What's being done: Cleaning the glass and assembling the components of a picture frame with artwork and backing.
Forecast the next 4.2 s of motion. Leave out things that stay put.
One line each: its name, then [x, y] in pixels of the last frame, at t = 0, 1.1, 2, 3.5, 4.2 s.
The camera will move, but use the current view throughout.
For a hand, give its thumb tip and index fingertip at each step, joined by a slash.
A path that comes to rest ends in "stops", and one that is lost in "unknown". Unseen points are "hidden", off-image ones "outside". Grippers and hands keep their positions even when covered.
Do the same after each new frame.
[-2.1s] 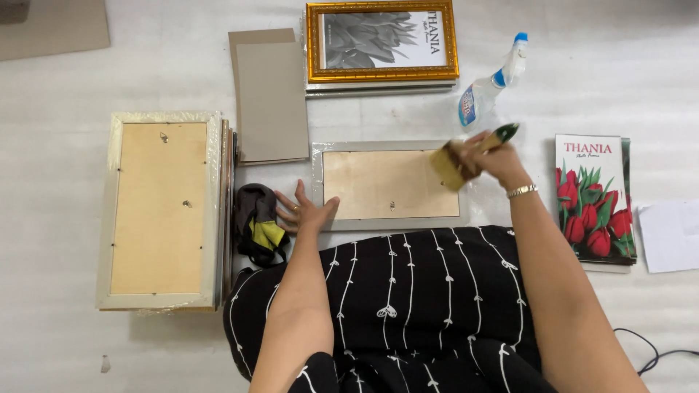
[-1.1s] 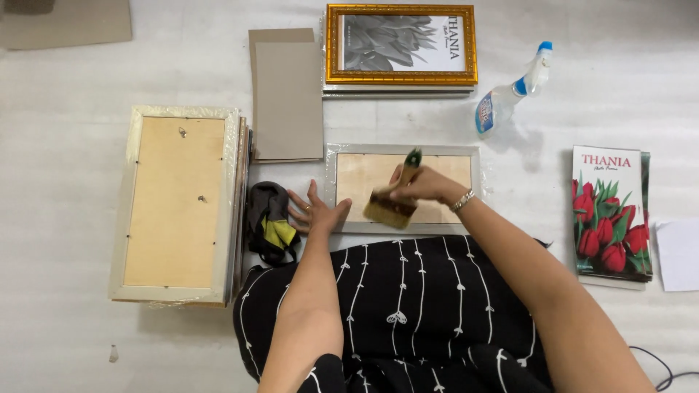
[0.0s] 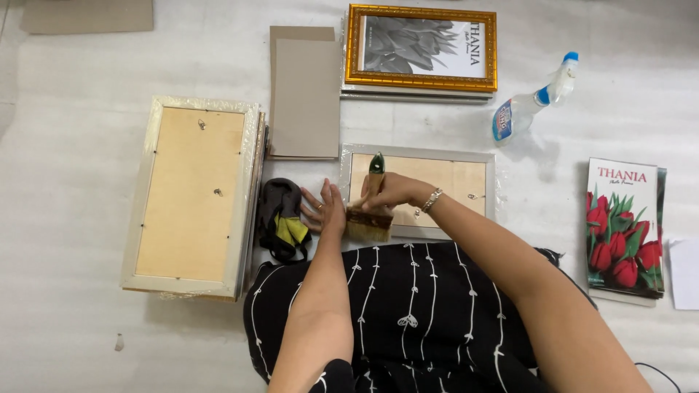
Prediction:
wide paintbrush with green-tipped wooden handle: [371, 210] [548, 215] [581, 233] stops
gold picture frame with red tulip print and wooden backing: [417, 192] [417, 192] [415, 192] [441, 188] [451, 192]
left hand: [332, 185]/[324, 179] [352, 195]/[324, 180] [359, 203]/[345, 184] [362, 174]/[343, 161] [340, 178]/[345, 174]
right hand: [364, 207]/[364, 196] [526, 211]/[523, 219] [467, 212]/[477, 196] [514, 183]/[525, 181] [528, 210]/[529, 188]

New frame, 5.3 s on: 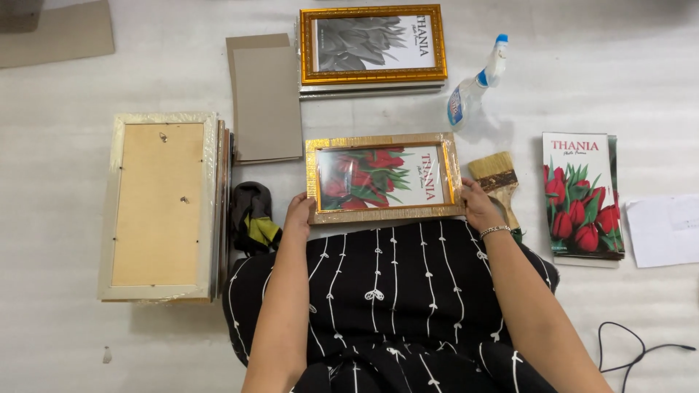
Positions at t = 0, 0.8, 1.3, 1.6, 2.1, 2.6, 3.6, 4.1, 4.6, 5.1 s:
wide paintbrush with green-tipped wooden handle: [499, 187] [499, 187] [497, 184] [497, 186] [501, 174] [491, 169] [430, 170] [412, 147] [414, 137] [337, 185]
left hand: [314, 196]/[309, 191] [320, 201]/[308, 192] [304, 196]/[286, 189] [302, 189]/[278, 185] [305, 192]/[278, 187] [307, 191]/[278, 185] [308, 193]/[279, 187] stops
right hand: [458, 192]/[461, 176] [450, 197]/[458, 180] [491, 184]/[496, 177] [491, 197]/[508, 190] [503, 197]/[516, 181] [504, 162]/[517, 162] [442, 183]/[441, 174] [434, 170]/[439, 170] [440, 164]/[444, 160] [359, 211]/[358, 196]

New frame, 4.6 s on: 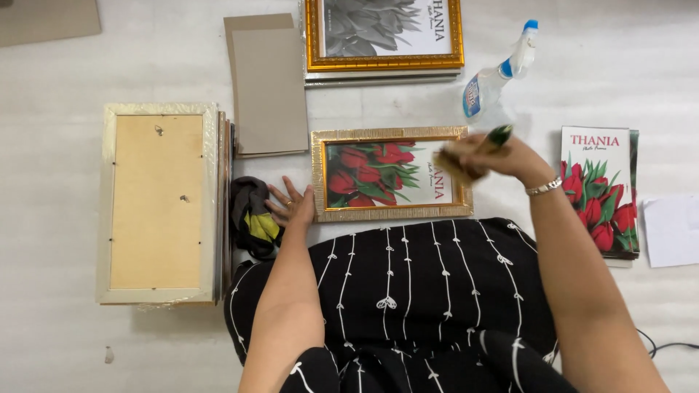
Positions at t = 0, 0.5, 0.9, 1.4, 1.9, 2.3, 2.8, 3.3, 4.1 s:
wide paintbrush with green-tipped wooden handle: [470, 156] [374, 192] [358, 194] [344, 142] [500, 143] [348, 165] [464, 162] [425, 184] [428, 196]
right hand: [457, 160]/[460, 154] [369, 207]/[368, 191] [344, 194]/[340, 185] [330, 140]/[332, 126] [492, 137]/[494, 127] [338, 164]/[342, 147] [477, 151]/[472, 143] [417, 183]/[418, 166] [422, 200]/[418, 184]

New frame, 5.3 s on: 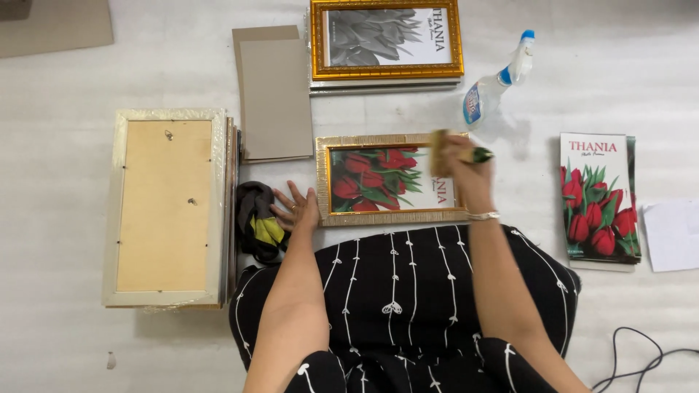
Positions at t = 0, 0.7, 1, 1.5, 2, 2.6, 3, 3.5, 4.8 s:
wide paintbrush with green-tipped wooden handle: [454, 154] [481, 149] [450, 166] [477, 126] [458, 114] [414, 125] [366, 193] [356, 194] [350, 148]
right hand: [459, 140]/[460, 136] [476, 142]/[488, 139] [446, 165]/[452, 158] [463, 143]/[468, 125] [443, 129]/[448, 113] [400, 130]/[406, 116] [361, 193]/[357, 180] [351, 196]/[347, 181] [346, 147]/[349, 139]

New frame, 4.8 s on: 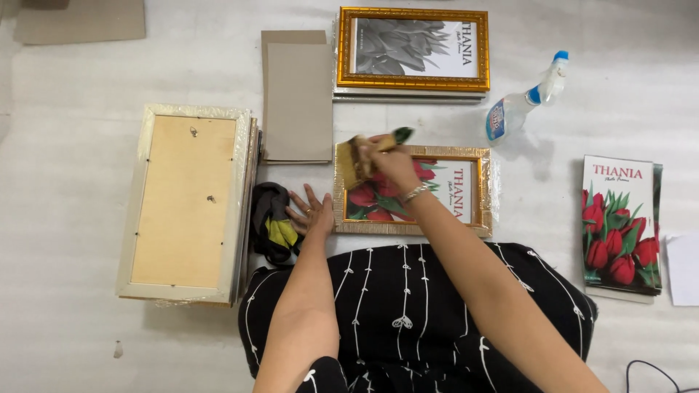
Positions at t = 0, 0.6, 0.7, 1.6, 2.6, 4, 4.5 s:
wide paintbrush with green-tipped wooden handle: [368, 155] [468, 163] [406, 170] [441, 196] [521, 196] [415, 192] [468, 173]
left hand: [328, 195]/[306, 186] [329, 195]/[307, 187] [330, 194]/[308, 186] [323, 185]/[306, 179] [355, 220]/[340, 203] [348, 202]/[342, 199] [350, 198]/[344, 196]
right hand: [365, 153]/[368, 145] [473, 156]/[480, 151] [399, 162]/[413, 157] [430, 191]/[436, 180] [519, 191]/[530, 189] [408, 193]/[420, 184] [459, 170]/[473, 161]

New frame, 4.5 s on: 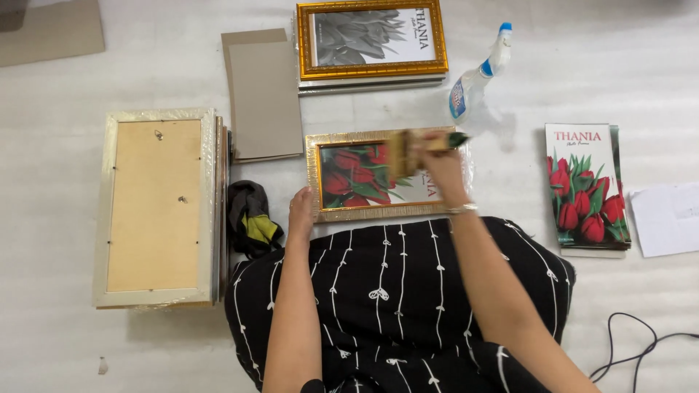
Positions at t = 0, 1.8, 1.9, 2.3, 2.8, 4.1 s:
wide paintbrush with green-tipped wooden handle: [419, 150] [409, 173] [365, 184] [426, 183] [442, 186] [368, 186]
right hand: [410, 146]/[424, 138] [418, 165]/[407, 157] [357, 181]/[370, 174] [426, 179]/[432, 169] [443, 172]/[448, 166] [364, 175]/[365, 171]

